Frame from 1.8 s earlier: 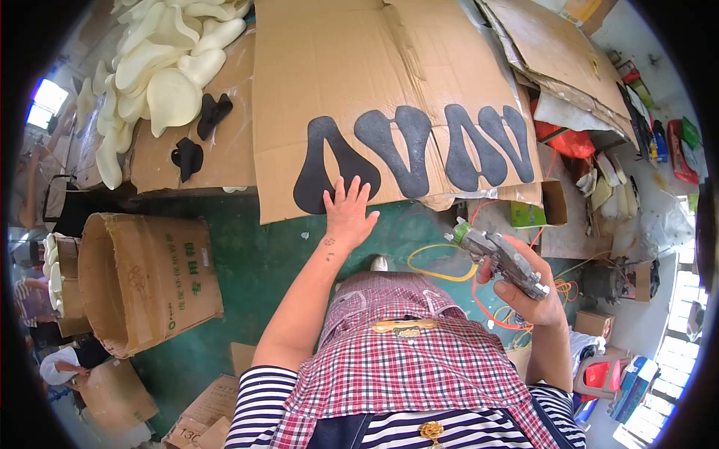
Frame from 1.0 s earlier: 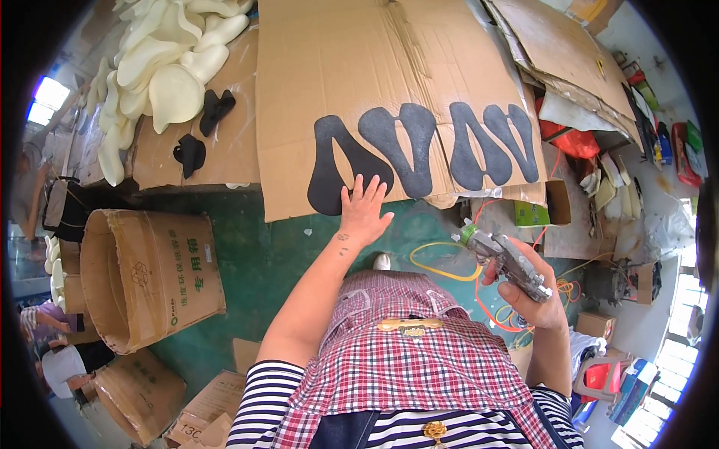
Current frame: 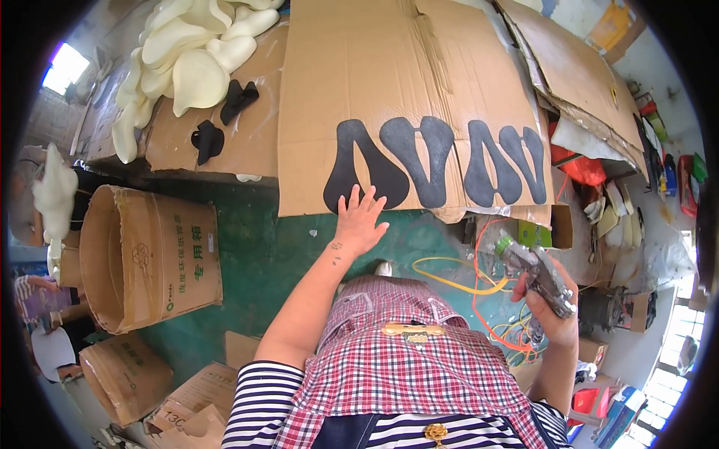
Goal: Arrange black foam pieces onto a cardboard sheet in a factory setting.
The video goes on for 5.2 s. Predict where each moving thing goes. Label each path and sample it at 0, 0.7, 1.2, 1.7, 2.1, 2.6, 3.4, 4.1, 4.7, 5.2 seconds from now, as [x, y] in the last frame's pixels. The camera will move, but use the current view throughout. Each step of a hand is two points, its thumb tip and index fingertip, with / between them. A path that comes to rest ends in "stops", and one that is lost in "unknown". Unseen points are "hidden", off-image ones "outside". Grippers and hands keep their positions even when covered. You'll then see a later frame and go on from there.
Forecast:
metal spray gun with green nozzle: [539, 273] [550, 248] [528, 217] [532, 166] [556, 176] [571, 181] [575, 197] [600, 220] [604, 229] [610, 230]
left hand: [384, 227]/[381, 199] [392, 229]/[388, 200] [403, 228]/[397, 201] [395, 228]/[381, 201] [406, 226]/[388, 202] unknown
right hand: [527, 299]/[531, 254] [538, 269]/[537, 235] [513, 228]/[500, 216] [537, 183]/[527, 186] [559, 196]/[539, 169] [573, 205]/[553, 169] [577, 225]/[555, 188] [598, 241]/[583, 205] [605, 256]/[591, 217] [609, 252]/[596, 216]

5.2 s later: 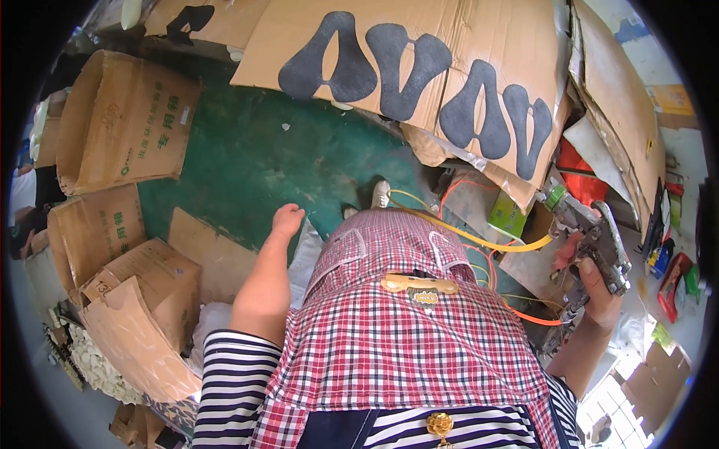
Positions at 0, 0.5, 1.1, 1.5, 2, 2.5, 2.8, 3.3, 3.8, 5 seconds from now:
metal spray gun with green nozzle: [595, 238] [588, 232] [591, 222] [594, 224] [596, 212] [597, 205] [577, 216] [568, 257] [580, 255] [494, 103]
right hand: [584, 262]/[584, 213] [577, 261]/[576, 204] [579, 252]/[579, 195] [579, 250]/[582, 198] [583, 235]/[580, 192] [583, 230]/[577, 193] [557, 249]/[557, 185] [554, 292]/[558, 227] [565, 286]/[572, 229] [500, 119]/[479, 109]

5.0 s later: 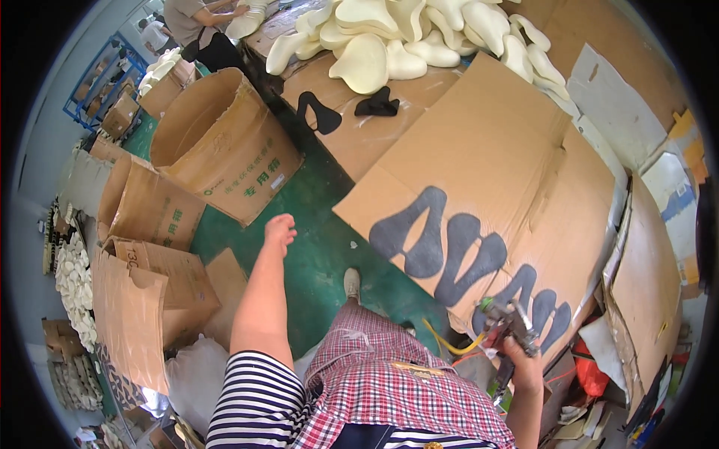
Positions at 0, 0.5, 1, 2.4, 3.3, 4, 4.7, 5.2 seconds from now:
metal spray gun with green nozzle: [511, 324] [407, 256] [375, 246] [419, 316] [442, 322] [425, 297] [444, 316] [479, 255]
black saddle-shaped foam piece: [318, 113] [321, 127] [320, 121] [453, 116] [450, 115] [447, 130] [445, 144] [443, 146]
left hand: [290, 219]/[291, 216] [304, 109]/[302, 109] [309, 112]/[307, 111] [428, 123]/[428, 126] [443, 74]/[445, 79] [438, 160]/[440, 151] [441, 153]/[440, 151] [428, 181]/[436, 167]
right hand: [508, 340]/[501, 324] [395, 267]/[404, 252] [357, 256]/[376, 235] [395, 320]/[425, 302] [421, 327]/[448, 309] [405, 303]/[432, 287] [419, 319]/[449, 301] [454, 271]/[488, 247]

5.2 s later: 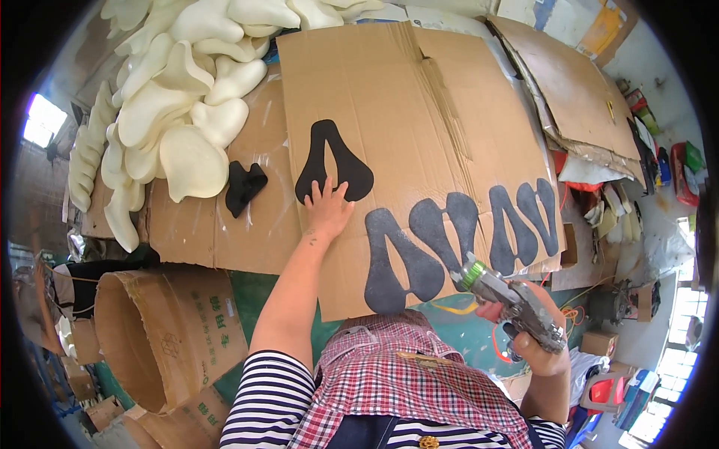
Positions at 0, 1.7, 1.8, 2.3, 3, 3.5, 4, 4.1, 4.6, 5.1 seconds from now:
metal spray gun with green nozzle: [515, 303] [488, 253] [498, 239] [497, 264] [501, 262] [503, 269] [496, 274] [501, 268] [493, 273] [523, 260]
left hand: [350, 206]/[343, 185] [348, 208]/[351, 186] [348, 208]/[351, 185] [351, 211]/[352, 186] [357, 217]/[355, 192] [366, 226]/[360, 204] [325, 234]/[321, 232] [295, 243]/[292, 242] [267, 298]/[268, 299] [289, 218]/[289, 212]
right hand: [513, 340]/[511, 282] [477, 283]/[479, 238] [487, 267]/[490, 224] [490, 287]/[489, 240] [492, 288]/[491, 243] [496, 295]/[493, 250] [489, 299]/[485, 255] [490, 297]/[486, 252] [489, 298]/[483, 251] [514, 287]/[513, 245]

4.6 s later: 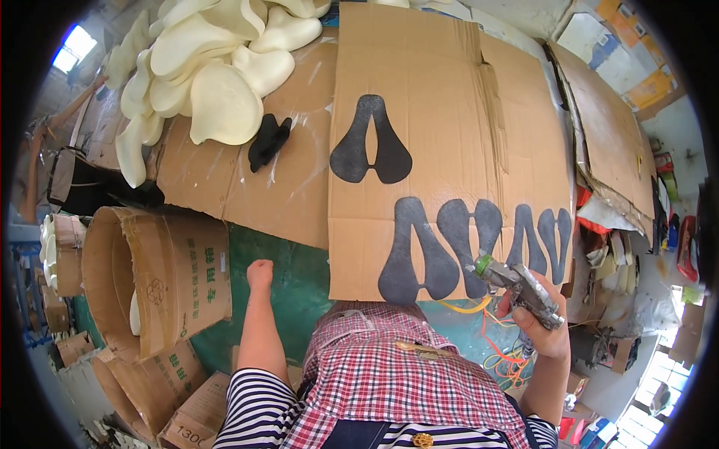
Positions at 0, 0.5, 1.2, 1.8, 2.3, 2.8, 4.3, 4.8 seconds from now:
metal spray gun with green nozzle: [524, 288] [550, 283] [551, 301] [556, 288] [555, 266] [541, 288] [548, 313] [556, 317]
left hand: [269, 262]/[269, 263] [316, 185]/[317, 179] [351, 180]/[354, 174] [288, 208]/[287, 206] [274, 287]/[275, 285] [276, 278]/[278, 274] stops
right hand: [516, 311]/[517, 265] [538, 306]/[542, 267] [535, 326]/[543, 284] [541, 311]/[547, 273] [542, 287]/[545, 254] [529, 307]/[535, 265] [535, 337]/[541, 295] [543, 337]/[549, 297]

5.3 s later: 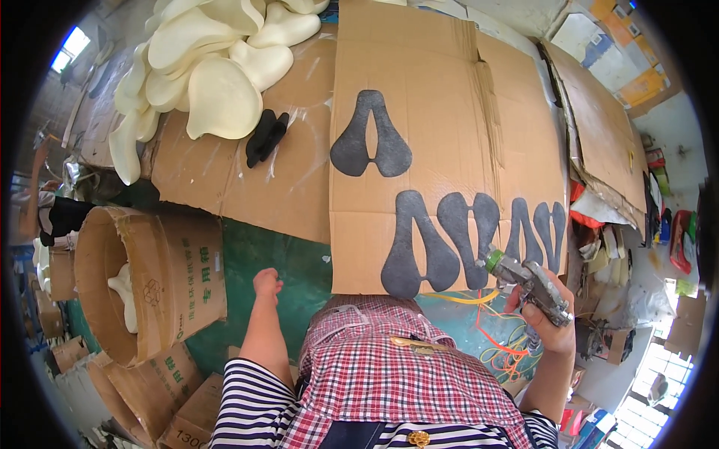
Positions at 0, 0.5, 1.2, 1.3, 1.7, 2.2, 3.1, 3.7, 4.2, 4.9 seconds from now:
metal spray gun with green nozzle: [534, 285] [542, 268] [537, 278] [535, 284] [547, 284] [549, 259] [522, 297] [550, 307] [559, 299] [570, 295]
black saddle-shaped foam piece: [266, 137] [260, 143] [249, 147] [251, 147] [235, 120] [248, 121] [233, 124] [248, 115] [336, 92] [451, 87]
left hand: [273, 272]/[274, 268] [250, 172]/[233, 155] [231, 151]/[229, 154] [228, 150]/[227, 155] [211, 125]/[209, 124] [215, 112]/[216, 106] [209, 110]/[211, 112] [219, 91]/[217, 91] [295, 57]/[301, 56] [415, 95]/[410, 92]
right hand: [525, 309]/[527, 264] [529, 296]/[532, 252] [524, 306]/[528, 263] [525, 309]/[528, 266] [533, 304]/[539, 264] [536, 282]/[540, 243] [512, 322]/[518, 276] [533, 331]/[542, 293] [548, 319]/[551, 283] [566, 308]/[566, 286]

